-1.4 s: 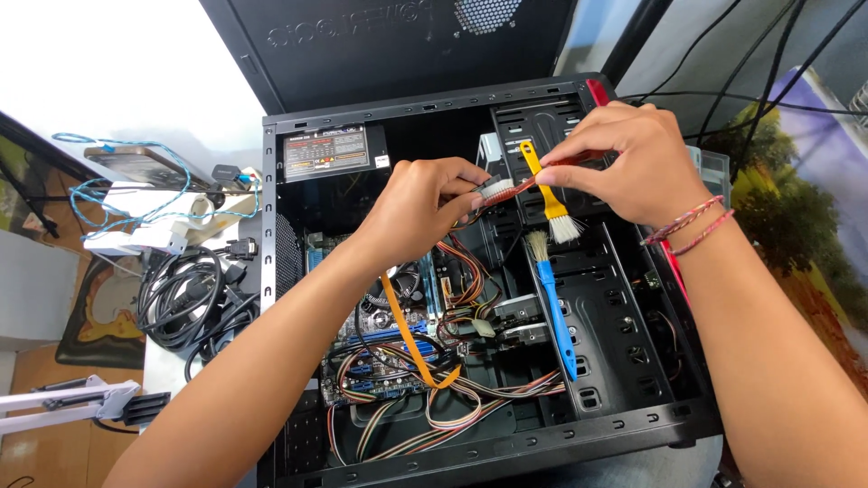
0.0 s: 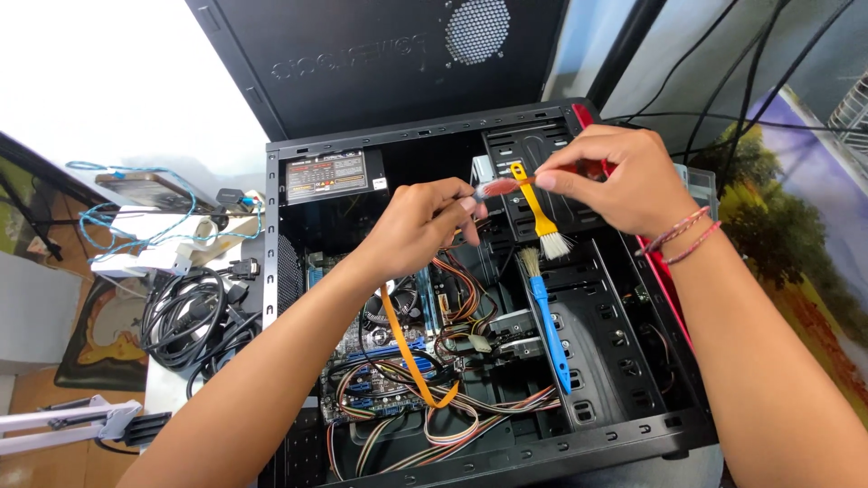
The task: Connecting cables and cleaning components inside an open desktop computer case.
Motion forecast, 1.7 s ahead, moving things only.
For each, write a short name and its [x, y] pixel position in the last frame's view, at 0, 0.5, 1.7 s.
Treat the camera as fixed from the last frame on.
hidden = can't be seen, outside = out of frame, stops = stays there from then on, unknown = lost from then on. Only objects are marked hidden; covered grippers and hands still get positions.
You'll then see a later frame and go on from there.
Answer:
red toothbrush with white bristles: [526, 180] [526, 195] [547, 165]

